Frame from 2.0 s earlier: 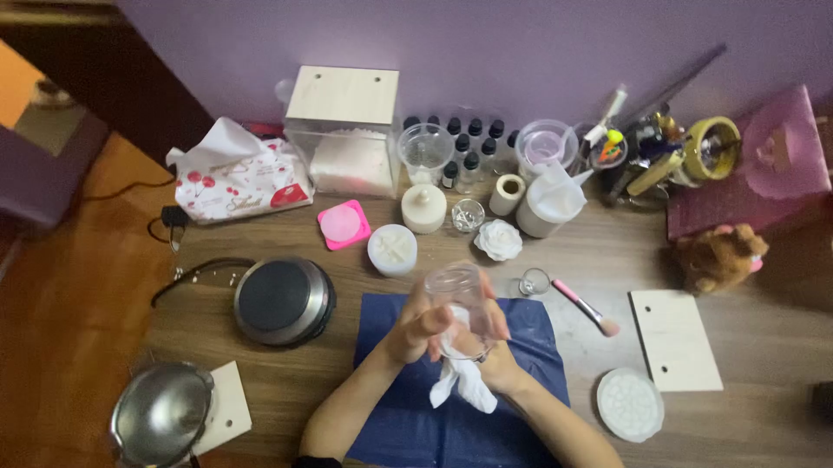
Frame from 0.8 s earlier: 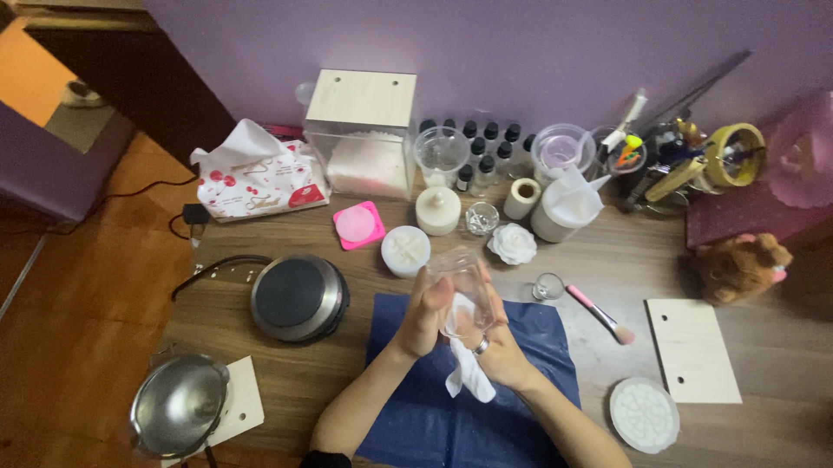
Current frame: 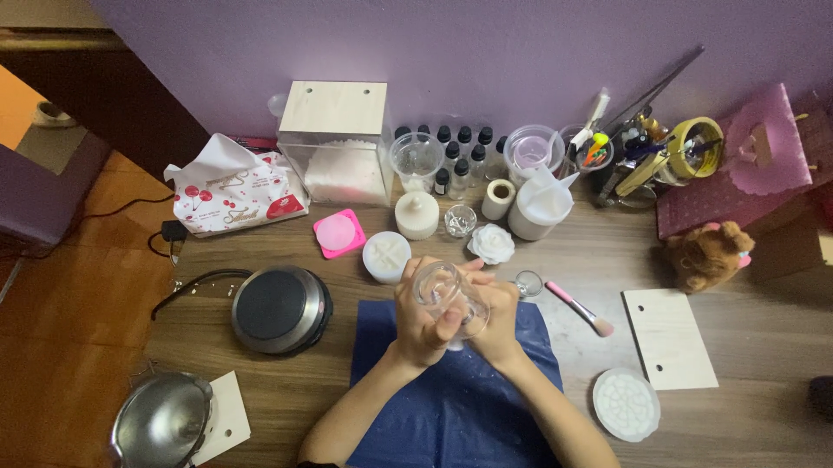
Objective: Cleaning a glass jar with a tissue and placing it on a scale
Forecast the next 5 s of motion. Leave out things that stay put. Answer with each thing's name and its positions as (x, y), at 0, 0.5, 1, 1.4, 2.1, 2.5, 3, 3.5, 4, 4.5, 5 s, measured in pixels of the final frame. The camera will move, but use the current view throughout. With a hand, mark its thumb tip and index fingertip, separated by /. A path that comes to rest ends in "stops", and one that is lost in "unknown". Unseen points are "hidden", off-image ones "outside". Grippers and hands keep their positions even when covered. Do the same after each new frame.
clear glass jar: (449, 302) (453, 305) (431, 310) (430, 290) (452, 295) (433, 298) (417, 279) (400, 283) (385, 299) stops
white tissue: (458, 339) (461, 351) (463, 363) (459, 339) (457, 338) (456, 338) (491, 281) (445, 346) (431, 359) (432, 360) (440, 360)
left hand: (473, 323)/(468, 296) (468, 317)/(467, 305) (453, 330)/(462, 284) (450, 283)/(454, 263) (457, 318)/(481, 250) (470, 317)/(486, 299) (436, 257)/(438, 250) (404, 274)/(438, 267) (406, 291)/(429, 288) (403, 291)/(422, 281) (408, 297)/(427, 286)
right hand: (446, 304)/(462, 311) (476, 283)/(483, 297) (431, 322)/(426, 304) (441, 298)/(460, 318) (464, 300)/(480, 307) (441, 318)/(456, 283) (500, 288)/(518, 290) (428, 313)/(438, 312) (440, 334)/(429, 330) (429, 334)/(433, 322) (438, 334)/(441, 332)

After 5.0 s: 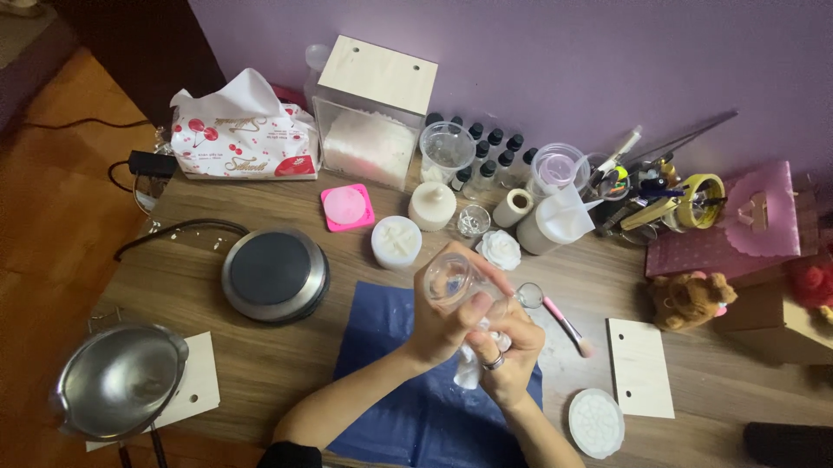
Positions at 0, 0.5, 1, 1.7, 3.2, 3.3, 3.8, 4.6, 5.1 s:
clear glass jar: (457, 290) (457, 270) (467, 279) (457, 293) (486, 282) (485, 289) (488, 298) (495, 321) (497, 327)
white tissue: (471, 360) (494, 345) (464, 336) (472, 353) (479, 298) (485, 304) (495, 314) (505, 328) (502, 348)
left hand: (490, 295)/(495, 285) (459, 263)/(467, 239) (439, 269)/(469, 249) (463, 322)/(470, 263) (486, 271)/(495, 257) (491, 276)/(490, 266) (490, 284)/(491, 273) (497, 307)/(495, 292) (499, 305)/(505, 289)
right hand: (476, 334)/(472, 332) (505, 320)/(481, 310) (462, 317)/(459, 314) (486, 327)/(470, 328) (476, 334)/(483, 296) (475, 331)/(475, 301) (500, 351)/(501, 325) (505, 337)/(486, 335) (508, 369)/(510, 343)

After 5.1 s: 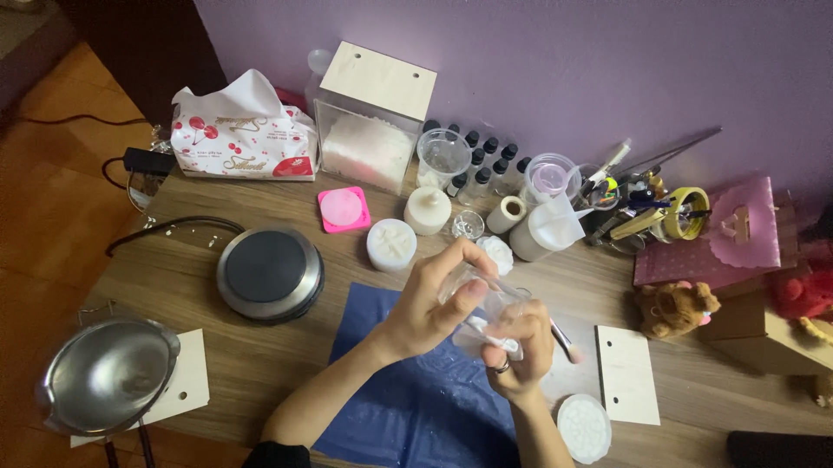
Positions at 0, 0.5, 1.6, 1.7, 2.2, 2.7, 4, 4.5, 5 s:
clear glass jar: (480, 309) (467, 296) (508, 274) (504, 275) (494, 277) (516, 285) (521, 306) stops
white tissue: (485, 335) (481, 326) (511, 306) (505, 296) (481, 305) (473, 328) (465, 294) (467, 289) (461, 291)
left hand: (481, 286)/(489, 276) (497, 319)/(479, 264) (515, 342)/(504, 234) (519, 341)/(500, 232) (489, 278)/(474, 205) (519, 292)/(517, 277) (497, 297)/(498, 289) (498, 292)/(495, 280) (500, 293)/(490, 281)
right hand: (491, 354)/(494, 332) (480, 339)/(474, 311) (508, 313)/(532, 310) (496, 337)/(536, 313) (483, 322)/(535, 252) (486, 333)/(541, 261) (484, 344)/(550, 284) (491, 336)/(555, 277) (488, 343)/(549, 284)

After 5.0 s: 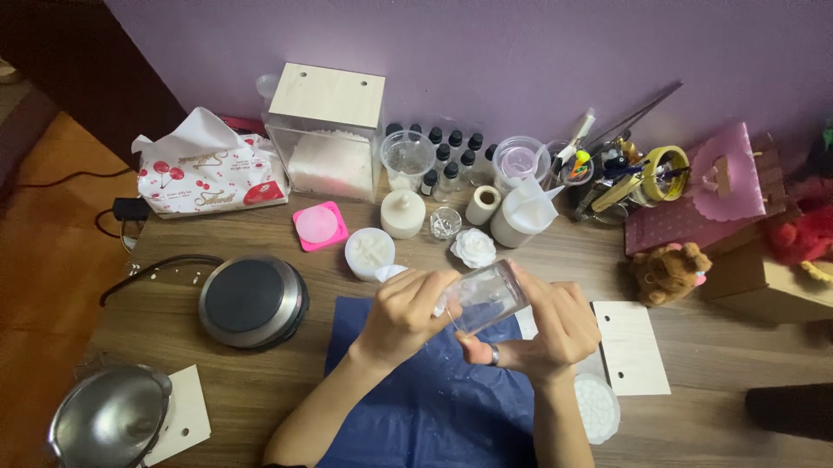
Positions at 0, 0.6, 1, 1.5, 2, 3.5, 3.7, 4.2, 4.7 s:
clear glass jar: (484, 296) (488, 293) (504, 276) (475, 301) (473, 305) (482, 291) (469, 299) (479, 305) (486, 299)
white tissue: (429, 294) (439, 293) (431, 292) (443, 312) (442, 315) (434, 311) (433, 297) (442, 311) (447, 308)
left hand: (468, 289)/(457, 279) (454, 287)/(459, 277) (438, 286)/(461, 271) (465, 302)/(469, 297) (465, 302)/(464, 305) (462, 300)/(452, 292) (467, 295)/(454, 297) (467, 295)/(461, 311) (464, 294)/(469, 302)
right hand: (456, 343)/(512, 274) (459, 337)/(510, 269) (476, 314)/(533, 260) (474, 321)/(496, 272) (491, 312)/(491, 279) (476, 319)/(494, 273) (481, 314)/(484, 278) (497, 325)/(495, 282) (489, 324)/(500, 272)

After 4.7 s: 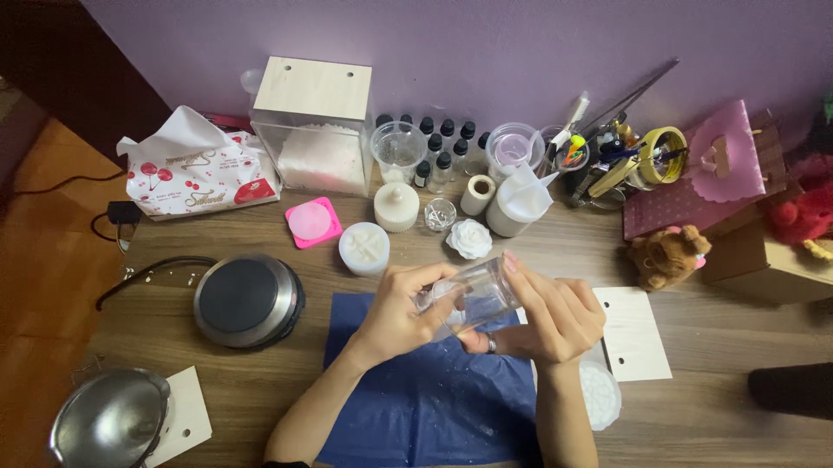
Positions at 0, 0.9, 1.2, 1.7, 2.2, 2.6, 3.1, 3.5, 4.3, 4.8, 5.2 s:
clear glass jar: (478, 295) (491, 296) (483, 306) (483, 312) (489, 309) (519, 284) (472, 311) (481, 326) (509, 313) (506, 299) (481, 316)
white tissue: (441, 304) (422, 318) (421, 323) (426, 321) (426, 316) (388, 301) (434, 322) (445, 326) (437, 313) (430, 329) (424, 353)
left hand: (458, 290)/(463, 297) (457, 329)/(448, 329) (450, 311)/(425, 333) (449, 308)/(422, 332) (480, 328)/(438, 323) (416, 306)/(413, 313) (463, 306)/(434, 323) (471, 315)/(442, 333) (419, 297)/(444, 283) (455, 299)/(458, 274) (463, 308)/(464, 313)
right hand: (481, 321)/(491, 267) (467, 357)/(510, 273) (455, 365)/(502, 275) (454, 369)/(506, 281) (470, 371)/(519, 273) (517, 332)/(541, 258) (461, 360)/(506, 272) (471, 374)/(510, 284) (479, 362)/(528, 271) (466, 342)/(537, 267) (498, 325)/(500, 289)

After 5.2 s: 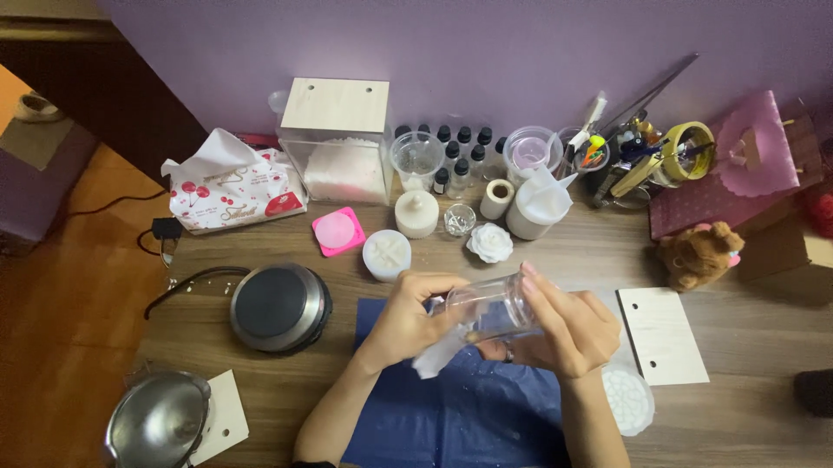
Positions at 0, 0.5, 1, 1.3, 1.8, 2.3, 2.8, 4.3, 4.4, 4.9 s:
clear glass jar: (492, 308) (490, 320) (486, 322) (496, 317) (489, 322) (499, 317) (487, 314) (492, 311) (491, 310) (533, 297)
white tissue: (440, 346) (438, 346) (443, 344) (442, 353) (444, 342) (441, 343) (437, 299) (454, 319) (454, 316) (443, 342)
left hand: (477, 302)/(478, 307) (479, 308)/(465, 317) (484, 309)/(456, 321) (479, 306)/(474, 314) (477, 313)/(446, 327) (472, 312)/(459, 315) (470, 310)/(468, 296) (478, 298)/(469, 308) (478, 299)/(469, 307) (460, 289)/(470, 254)
right hand: (508, 316)/(510, 282) (537, 338)/(526, 294) (499, 357)/(527, 298) (496, 359)/(534, 293) (488, 369)/(529, 294) (486, 360)/(533, 283) (475, 353)/(521, 282) (500, 344)/(505, 281) (499, 340)/(506, 281) (510, 344)/(563, 267)

